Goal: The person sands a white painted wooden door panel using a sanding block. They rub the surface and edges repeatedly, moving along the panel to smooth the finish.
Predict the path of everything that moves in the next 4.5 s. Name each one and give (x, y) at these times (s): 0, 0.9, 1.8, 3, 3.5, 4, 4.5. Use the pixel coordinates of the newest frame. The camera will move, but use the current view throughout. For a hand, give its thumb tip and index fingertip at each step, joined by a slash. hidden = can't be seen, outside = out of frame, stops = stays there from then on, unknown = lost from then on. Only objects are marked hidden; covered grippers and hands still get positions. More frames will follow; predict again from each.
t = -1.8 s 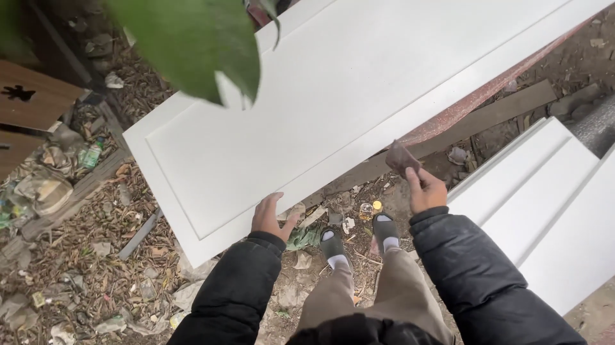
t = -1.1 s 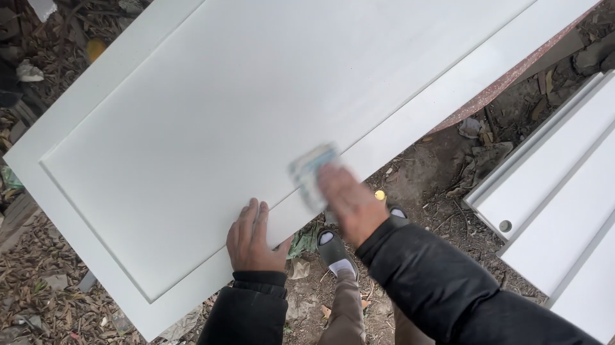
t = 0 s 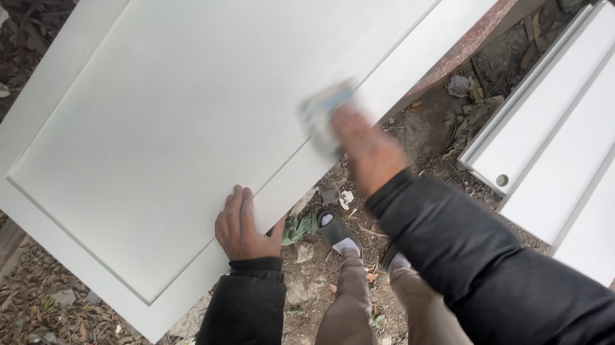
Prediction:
folded sandpaper with blue-printed backing: (331, 114) (349, 81) (279, 180) (385, 52) (333, 97) (329, 118) (439, 23)
left hand: (284, 213)/(248, 189) (288, 221)/(226, 186) stops
right hand: (356, 136)/(345, 118) (341, 121)/(335, 98) (318, 180)/(299, 160) (389, 100)/(372, 70) (381, 126)/(362, 91) (373, 143)/(348, 112) (429, 77)/(421, 49)

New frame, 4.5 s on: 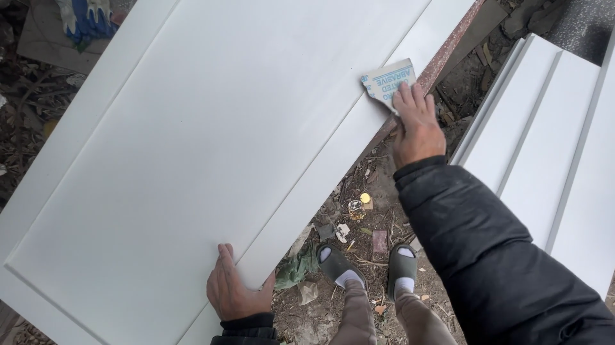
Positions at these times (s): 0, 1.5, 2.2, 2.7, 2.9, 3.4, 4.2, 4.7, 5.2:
folded sandpaper with blue-printed backing: (391, 85) (300, 221) (287, 199) (281, 198) (304, 235) (290, 188) (282, 195) (324, 161) (356, 166)
left hand: (269, 268)/(219, 249) (304, 231)/(313, 202) (291, 217)/(289, 181) (295, 217)/(283, 184) (313, 246)/(302, 211) (306, 207)/(291, 171) (299, 211)/(285, 175) (332, 183)/(326, 140) (356, 181)/(360, 138)
right hand: (392, 129)/(380, 107) (360, 172)/(357, 149) (373, 139)/(373, 113) (375, 139)/(374, 113) (377, 139)/(375, 113) (376, 141)/(376, 114) (379, 135)/(375, 115) (383, 43)/outside (384, 36)/outside

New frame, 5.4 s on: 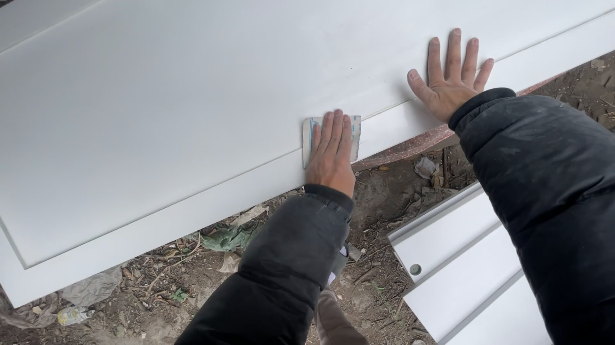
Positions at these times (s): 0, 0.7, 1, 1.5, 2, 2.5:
folded sandpaper with blue-printed backing: (332, 140) (328, 148) (317, 179) (306, 174) (286, 151) (278, 177)
left hand: (326, 165)/(346, 123) (319, 171)/(345, 131) (309, 196)/(340, 157) (298, 194)/(323, 155) (283, 172)/(298, 134) (274, 199)/(286, 155)

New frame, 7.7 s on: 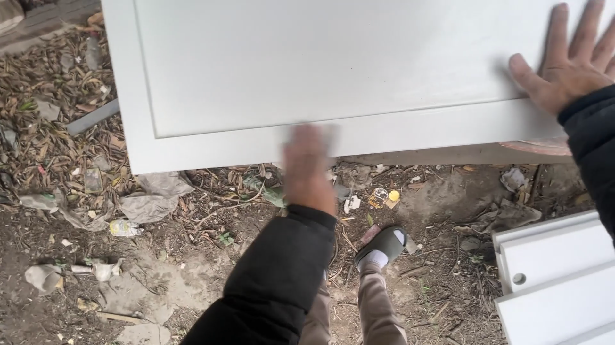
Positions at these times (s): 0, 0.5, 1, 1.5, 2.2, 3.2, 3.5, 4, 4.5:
folded sandpaper with blue-printed backing: (312, 147) (415, 138) (479, 106) (542, 136) (571, 129) outside outside outside (591, 114)
left hand: (340, 174)/(331, 132) (409, 146)/(447, 121) (469, 126)/(509, 84) (520, 154)/(570, 120) (560, 150)/(609, 114) outside (587, 115)/outside (607, 115)/outside (564, 125)/outside
right hand: (507, 57)/(565, 0) outside outside outside outside outside (580, 235)/(559, 222) (593, 211)/(570, 197) (536, 219)/(519, 206)

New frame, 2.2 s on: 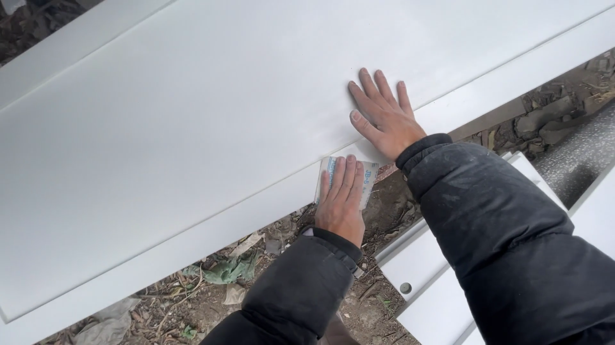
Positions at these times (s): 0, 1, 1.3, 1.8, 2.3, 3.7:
folded sandpaper with blue-printed backing: (346, 182) (397, 129) (376, 149) (392, 145) (354, 165) (365, 127)
left hand: (350, 198)/(360, 164) (386, 143)/(421, 119) (359, 162)/(398, 140) (374, 155)/(416, 138) (343, 178)/(378, 158) (356, 143)/(385, 114)
right hand: (346, 115)/(349, 84) (423, 199)/(416, 186) (398, 259)/(389, 247) (391, 240)/(383, 227) (365, 256)/(359, 244) (363, 250)/(355, 238)

